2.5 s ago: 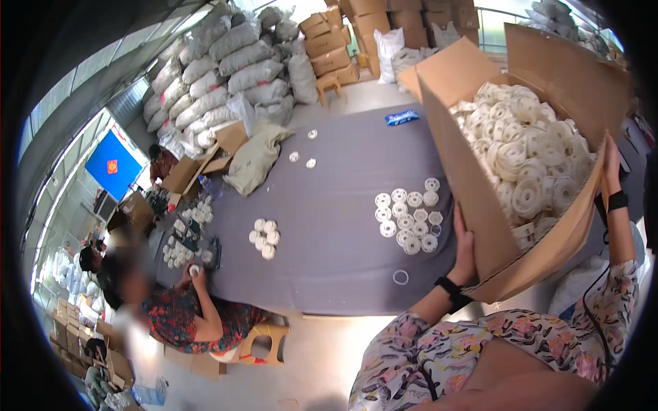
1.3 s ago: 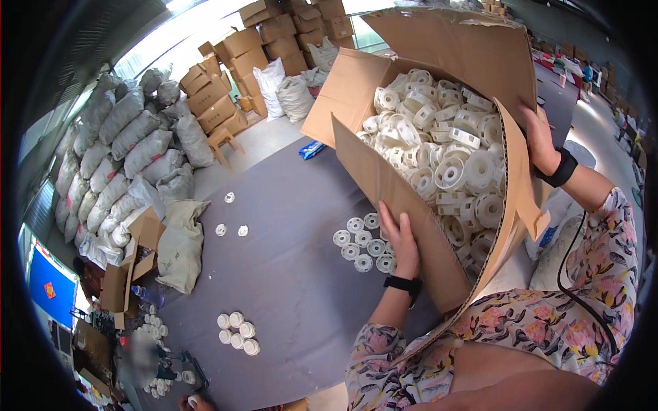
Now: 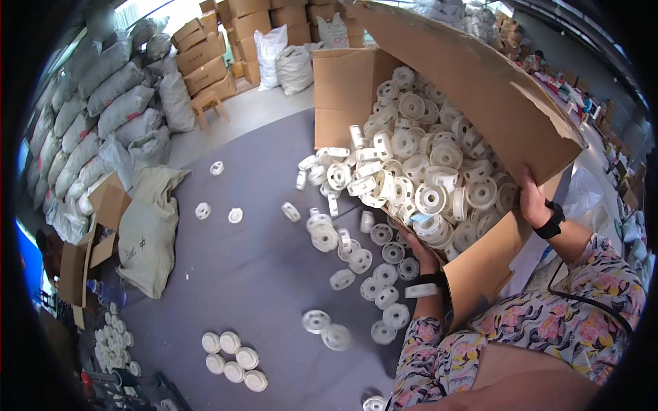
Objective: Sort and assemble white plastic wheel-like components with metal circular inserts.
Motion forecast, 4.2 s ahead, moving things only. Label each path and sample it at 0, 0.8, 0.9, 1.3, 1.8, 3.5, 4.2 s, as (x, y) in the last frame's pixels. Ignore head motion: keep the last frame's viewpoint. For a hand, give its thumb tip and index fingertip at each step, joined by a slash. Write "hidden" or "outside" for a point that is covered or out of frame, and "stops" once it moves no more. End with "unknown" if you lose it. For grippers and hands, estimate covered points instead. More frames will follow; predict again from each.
large cardboard box: (452, 154) (439, 157) (444, 160) (452, 160) (467, 143) stops
pile of white plastic wheels: (432, 164) (408, 178) (413, 179) (406, 192) (421, 185) (407, 202) (396, 208)
small light blue scrap: (419, 219) (390, 238) hidden hidden hidden (375, 274) (375, 274)
left hand: (404, 234)/(403, 216) (382, 253)/(386, 245) (392, 248)/(395, 242) (409, 229)/(410, 228) (489, 216)/(476, 184) (408, 184)/(403, 162) (351, 175)/(348, 162)
right hand: (523, 170)/(518, 156) (507, 172)/(498, 154) (509, 170)/(501, 152) (504, 156)/(499, 138) (534, 162)/(533, 154) (455, 206)/(462, 202) (460, 186)/(466, 182)

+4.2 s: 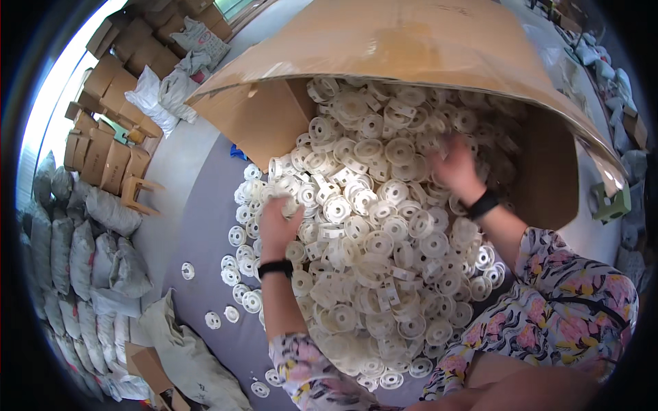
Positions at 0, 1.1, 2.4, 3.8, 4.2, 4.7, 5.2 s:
pile of white plastic wheels: (375, 221) (365, 248) (333, 291) (346, 309) (363, 310) (374, 322) (366, 321)
small light blue scrap: (395, 294) (395, 294) (395, 294) (395, 294) (413, 375) outside hidden
left hand: (303, 210)/(290, 195) (378, 310)/(340, 295) (397, 341)/(362, 330) (367, 342)/(338, 331) (404, 360)/(396, 353) (463, 380)/(437, 380) (429, 371)/(402, 372)
right hand: (433, 150)/(437, 139) (386, 290)/(369, 264) (397, 331)/(374, 318) (407, 317)/(386, 302) (444, 328)/(421, 319) (471, 325)/(450, 319) (456, 324)/(439, 319)

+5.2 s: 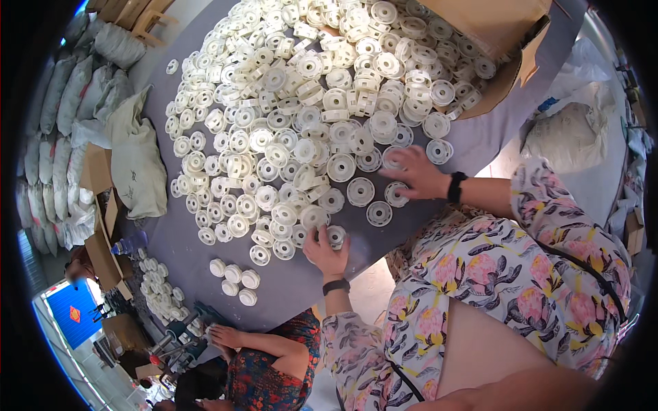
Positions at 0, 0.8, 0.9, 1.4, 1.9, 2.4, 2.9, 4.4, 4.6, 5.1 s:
pile of white plastic wheels: (308, 113) (318, 116) (318, 116) (312, 114) (312, 114) (312, 114) (292, 122) (301, 119) (301, 119) (295, 118)
left hand: (350, 237)/(322, 220) (355, 205)/(337, 183) (355, 210)/(336, 191) (376, 236)/(357, 228) (354, 189)/(328, 179) (356, 261)/(335, 260) (301, 229)/(279, 225) (292, 254)/(278, 252) (270, 235)/(253, 229) (263, 234)/(243, 228)
right hand: (399, 192)/(384, 171) (378, 192)/(358, 182) (384, 192)/(364, 182) (401, 212)/(387, 187) (391, 210)/(379, 189) (396, 207)/(382, 191) (332, 220)/(314, 219) (385, 227)/(382, 224) (378, 230)/(374, 227) (300, 226)/(280, 220)

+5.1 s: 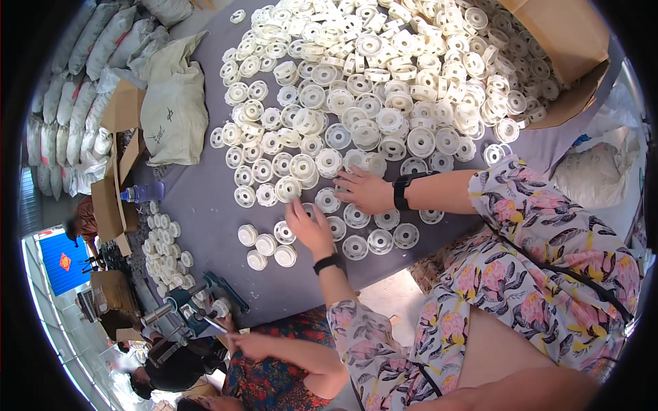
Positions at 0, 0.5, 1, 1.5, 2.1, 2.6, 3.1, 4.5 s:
pile of white plastic wheels: (375, 92) (356, 102) (356, 93) (385, 77) (437, 77) stops
white and blue printed sack: (607, 128) (607, 128) (607, 128) (607, 128) (607, 128) (607, 128) (607, 128) (584, 103)
left hand: (315, 208)/(294, 197) (311, 240)/(291, 232) (318, 213)/(296, 201) (331, 177)/(324, 154) (394, 199)/(380, 185) (537, 228)/(528, 218) (562, 177)/(554, 172) (582, 135)/(578, 134)
right hand: (358, 205)/(337, 195) (317, 177)/(300, 172) (362, 205)/(347, 203) (397, 189)/(381, 179) (465, 189)/(458, 180) (544, 226)/(538, 225) (575, 200)/(565, 199) (596, 203)/(593, 198)

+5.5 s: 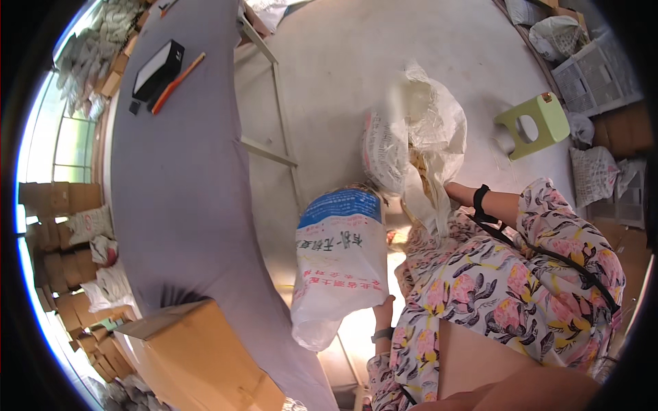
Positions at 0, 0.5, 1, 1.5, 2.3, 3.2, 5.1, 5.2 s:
plain beige woven sack: (416, 144) (418, 152) (386, 181) (382, 171) (311, 197) (302, 250) (293, 205) (287, 208)
white and blue printed sack: (339, 262) (364, 271) (362, 305) stops
left hand: (391, 297)/(382, 290) (403, 299)/(396, 289) (412, 279)/(407, 269) (394, 218)/(388, 213) (328, 268)/(314, 275) (317, 260)/(317, 261) (301, 282)/(290, 272) (292, 285)/(282, 274)
right hand: (433, 192)/(431, 197) (434, 186)/(431, 190) (406, 214)/(407, 218) (368, 121)/(365, 101) (257, 114)/(256, 126) (272, 250)/(249, 242) (248, 134)/(244, 136) (248, 134)/(244, 136)

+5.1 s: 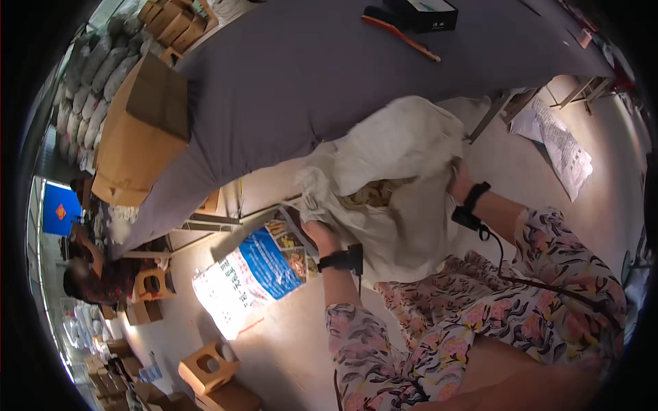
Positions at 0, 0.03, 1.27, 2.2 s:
plain beige woven sack: (389, 190) (385, 185) (365, 178) (365, 178)
left hand: (311, 204)/(316, 193) (306, 195)/(312, 185) (327, 339)/(327, 340) (244, 323)/(250, 321)
right hand: (443, 150)/(434, 146) (443, 150)/(434, 146) (374, 256)/(374, 257) (346, 244)/(345, 244)

